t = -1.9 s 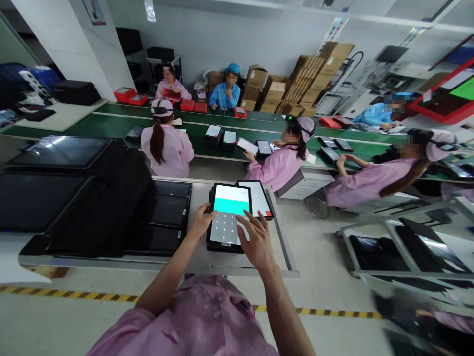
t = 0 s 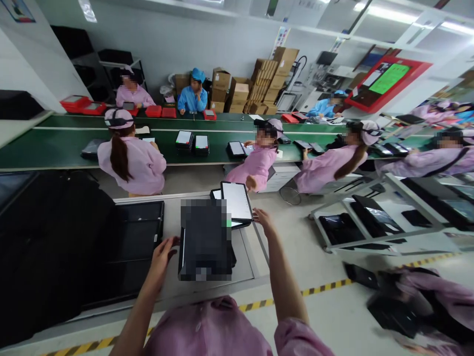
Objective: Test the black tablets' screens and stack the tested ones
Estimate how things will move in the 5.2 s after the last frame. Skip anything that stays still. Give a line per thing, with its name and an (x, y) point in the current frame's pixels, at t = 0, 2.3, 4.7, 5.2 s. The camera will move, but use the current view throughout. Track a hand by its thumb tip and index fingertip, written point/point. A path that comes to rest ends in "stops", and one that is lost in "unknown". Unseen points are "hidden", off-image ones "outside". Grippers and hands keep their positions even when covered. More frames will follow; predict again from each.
black tablet with white test screen: (237, 202) (227, 238) hidden hidden
small stack of black tablets: (224, 210) (178, 269) outside outside
left hand: (173, 238)/(177, 239) (154, 239)/(173, 249) outside outside
right hand: (252, 208)/(252, 212) (216, 205)/(209, 204) outside outside

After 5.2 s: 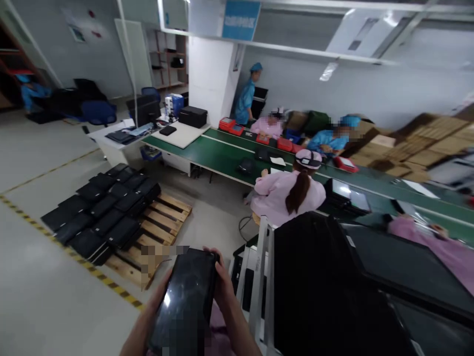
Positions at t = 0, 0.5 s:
small stack of black tablets: (186, 300) (197, 209)
left hand: (176, 268)/(182, 266) (197, 198)/(202, 200)
right hand: (216, 262)/(212, 251) (221, 191)/(221, 190)

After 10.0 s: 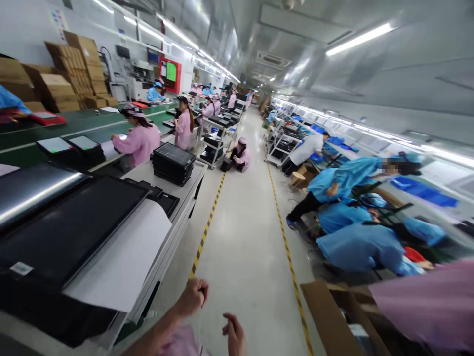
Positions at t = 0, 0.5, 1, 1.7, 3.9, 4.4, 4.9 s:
left hand: (202, 298)/(202, 303) (206, 224)/(208, 223) (185, 193)/(184, 193) (187, 173)/(175, 179) unknown

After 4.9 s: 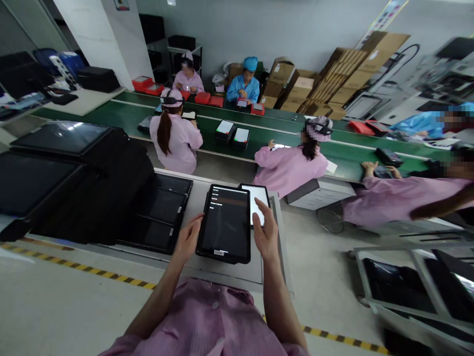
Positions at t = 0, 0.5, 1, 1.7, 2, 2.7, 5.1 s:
black tablet with label sticker: (225, 222) (226, 222) (225, 223) (225, 224) (225, 223) (224, 224) (256, 205)
left hand: (198, 221)/(205, 217) (198, 219)/(207, 215) (201, 220)/(207, 216) (202, 219)/(207, 216) (202, 219)/(207, 217) (202, 218)/(201, 213) (211, 221)/(206, 214)
right hand: (255, 214)/(256, 199) (252, 219)/(254, 205) (245, 220)/(255, 203) (244, 205)/(239, 197) (247, 213)/(240, 205) (258, 214)/(256, 205) (276, 206)/(270, 200)

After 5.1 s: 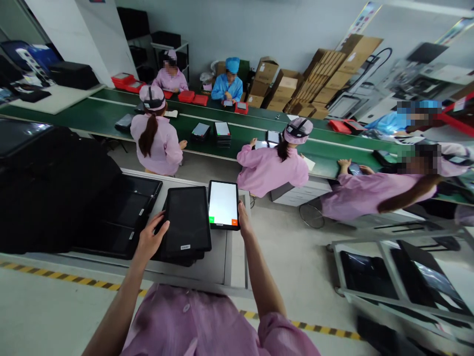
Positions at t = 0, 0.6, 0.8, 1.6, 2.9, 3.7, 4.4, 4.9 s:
black tablet with road wallpaper: (187, 221) (189, 218) (189, 218) (182, 226) stops
left hand: (168, 222)/(167, 215) (155, 224)/(161, 222) unknown
right hand: (240, 204)/(238, 198) (227, 229)/(236, 212) (229, 227)/(235, 213) (192, 247)/(203, 228) (200, 213)/(206, 201) (202, 194)/(202, 190) (186, 219)/(205, 196) (187, 242)/(203, 224)

